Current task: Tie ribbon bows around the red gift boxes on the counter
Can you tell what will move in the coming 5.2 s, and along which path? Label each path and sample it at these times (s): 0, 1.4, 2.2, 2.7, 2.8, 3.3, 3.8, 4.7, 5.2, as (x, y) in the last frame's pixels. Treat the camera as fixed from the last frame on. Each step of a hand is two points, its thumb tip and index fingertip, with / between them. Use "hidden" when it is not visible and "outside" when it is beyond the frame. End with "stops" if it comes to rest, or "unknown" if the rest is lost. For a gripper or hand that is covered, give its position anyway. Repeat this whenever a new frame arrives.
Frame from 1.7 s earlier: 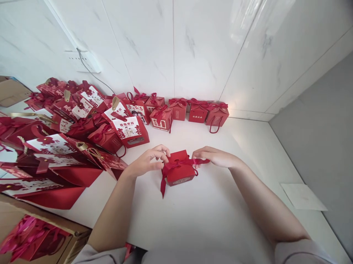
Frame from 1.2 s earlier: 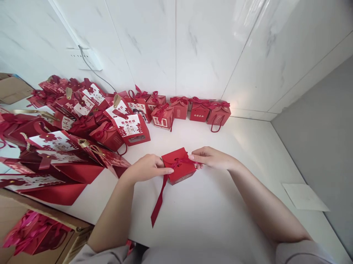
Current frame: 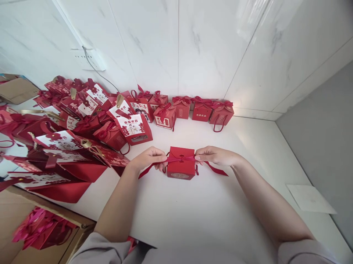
left hand: (168, 159)/(164, 168) (184, 165)/(185, 163) (184, 163)/(185, 165) (186, 164)/(185, 165) (186, 164)/(185, 165) (184, 161)/(179, 161) (182, 156)/(180, 160) (171, 167)/(158, 172) (174, 173)/(159, 176)
right hand: (196, 158)/(199, 165) (187, 161)/(179, 163) (187, 159)/(187, 161) (188, 160)/(188, 161) (188, 159)/(189, 162) (185, 163)/(185, 159) (185, 161)/(182, 162) (194, 162)/(200, 171) (192, 162)/(196, 171)

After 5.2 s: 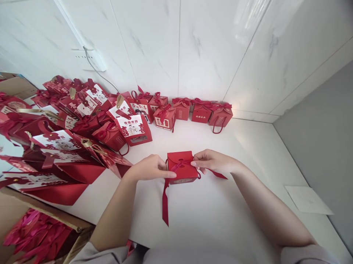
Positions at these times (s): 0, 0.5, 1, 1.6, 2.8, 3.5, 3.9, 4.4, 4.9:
left hand: (174, 174)/(159, 177) (173, 160)/(166, 168) (166, 157)/(169, 164) (173, 171)/(173, 177) (184, 166)/(185, 166) (176, 169)/(176, 169) (168, 169)/(165, 171) (174, 168)/(166, 173) (168, 169)/(163, 172)
right hand: (192, 163)/(196, 171) (195, 161)/(197, 170) (197, 160)/(199, 167) (194, 160)/(197, 167) (187, 162)/(179, 163) (198, 165)/(196, 170) (198, 164)/(203, 172) (198, 166)/(203, 170) (199, 164)/(204, 168)

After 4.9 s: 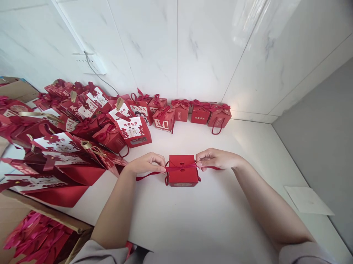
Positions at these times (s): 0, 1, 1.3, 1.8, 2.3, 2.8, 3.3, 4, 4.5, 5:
left hand: (167, 170)/(162, 173) (180, 164)/(181, 166) (182, 166)/(185, 165) (184, 171)/(185, 167) (182, 167)/(185, 169) (181, 168)/(185, 167) (181, 169)/(185, 166) (163, 170)/(161, 170) (169, 173)/(161, 176) (165, 174)/(159, 175)
right hand: (198, 165)/(203, 169) (196, 165)/(195, 167) (186, 165)/(181, 167) (183, 165)/(180, 166) (187, 163)/(185, 164) (184, 166)/(180, 166) (190, 166)/(184, 164) (194, 168)/(202, 177) (193, 167)/(195, 174) (195, 166)/(201, 173)

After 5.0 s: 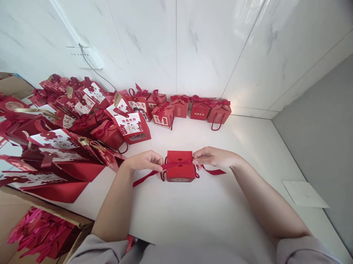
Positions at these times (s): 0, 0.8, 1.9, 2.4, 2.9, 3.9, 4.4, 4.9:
left hand: (164, 170)/(158, 171) (174, 161)/(173, 165) (183, 167)/(181, 164) (181, 163)/(181, 163) (180, 162)/(175, 160) stops
right hand: (194, 162)/(200, 169) (193, 159)/(198, 165) (183, 159)/(177, 161) (183, 159)/(183, 161) (183, 161)/(180, 159) (182, 158)/(179, 155) (179, 160)/(180, 162) (185, 163)/(178, 166)

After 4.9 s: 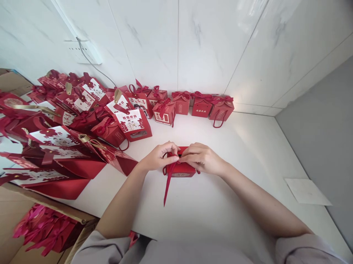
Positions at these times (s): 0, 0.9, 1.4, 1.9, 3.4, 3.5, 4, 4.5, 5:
left hand: (179, 158)/(176, 157) (175, 158)/(179, 159) (176, 160)/(179, 162) (177, 160)/(170, 161) (163, 158)/(163, 166) (162, 149)/(160, 159) (169, 182)/(174, 181) (179, 165)/(177, 158) (173, 161)/(179, 156)
right hand: (187, 160)/(179, 164) (185, 160)/(182, 162) (184, 154)/(180, 158) (182, 159)/(180, 158) (192, 157)/(187, 156) (191, 159)/(186, 158) (192, 157)/(193, 159) (192, 157)/(190, 157) (181, 174)/(175, 176)

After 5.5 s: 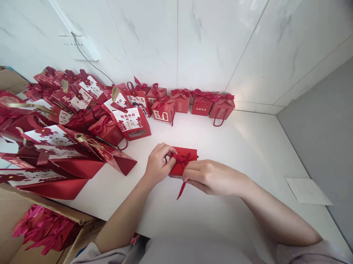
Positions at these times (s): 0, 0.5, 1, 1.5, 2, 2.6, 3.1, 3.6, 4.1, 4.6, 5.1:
red satin ribbon: (183, 160) (183, 159) (184, 159) (184, 159) (184, 163) (186, 167) (184, 162) (180, 162) (184, 162) (182, 161) (181, 158)
left hand: (171, 156)/(175, 157) (173, 158)/(178, 157) (180, 162)/(179, 162) (178, 157)/(173, 167) (182, 164)/(172, 169) (184, 168)/(174, 170) (185, 167)/(177, 166) (176, 157)/(172, 164) (182, 163)/(175, 167) (176, 157)/(172, 164) (175, 154)/(171, 163)
right hand: (189, 180)/(187, 186) (214, 209)/(204, 212) (190, 148)/(193, 155) (193, 160)/(193, 159) (197, 159)/(188, 163) (187, 161)/(189, 166) (190, 165)/(197, 165) (189, 163)/(187, 164) (187, 156)/(195, 160) (188, 159)/(198, 161) (192, 160)/(191, 161)

